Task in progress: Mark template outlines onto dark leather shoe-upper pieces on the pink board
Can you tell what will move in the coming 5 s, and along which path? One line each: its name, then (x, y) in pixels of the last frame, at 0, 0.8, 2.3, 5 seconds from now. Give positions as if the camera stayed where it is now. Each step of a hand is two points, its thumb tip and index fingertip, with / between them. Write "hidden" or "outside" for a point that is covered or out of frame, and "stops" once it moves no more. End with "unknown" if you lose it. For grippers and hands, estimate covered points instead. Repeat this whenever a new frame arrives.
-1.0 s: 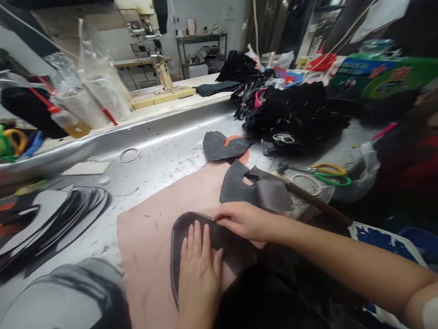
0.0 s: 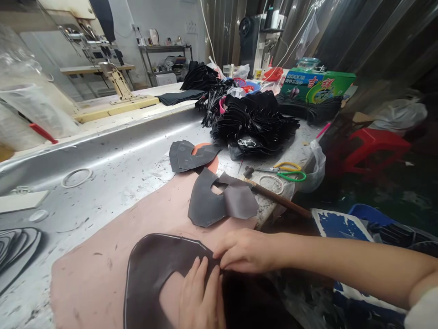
dark leather shoe-upper piece: (152, 260) (153, 260) (149, 268) (119, 189)
dark leather shoe-upper piece: (204, 203) (204, 203) (204, 203) (213, 197)
left hand: (214, 283)/(216, 266) (211, 287)/(218, 264) (149, 276)/(126, 257) outside
right hand: (225, 270)/(221, 272) (232, 271)/(224, 271) (123, 266)/(115, 247) (220, 219)/(215, 221)

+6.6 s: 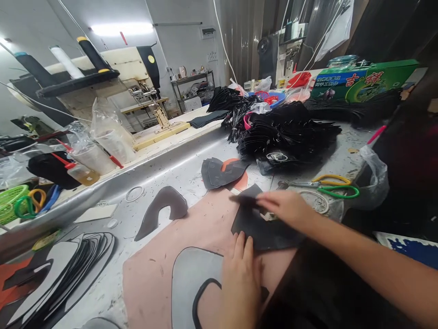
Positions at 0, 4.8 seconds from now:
dark leather shoe-upper piece: (248, 196) (191, 296)
right hand: (260, 200)/(255, 199) (197, 291)/(193, 285)

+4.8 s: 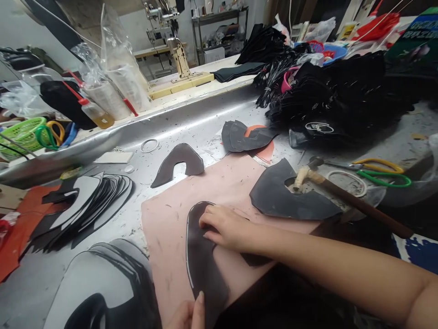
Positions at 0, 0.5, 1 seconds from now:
dark leather shoe-upper piece: (201, 238) (210, 231) (201, 223)
right hand: (206, 235)/(203, 230) (209, 225)/(203, 227) (215, 219)/(202, 220)

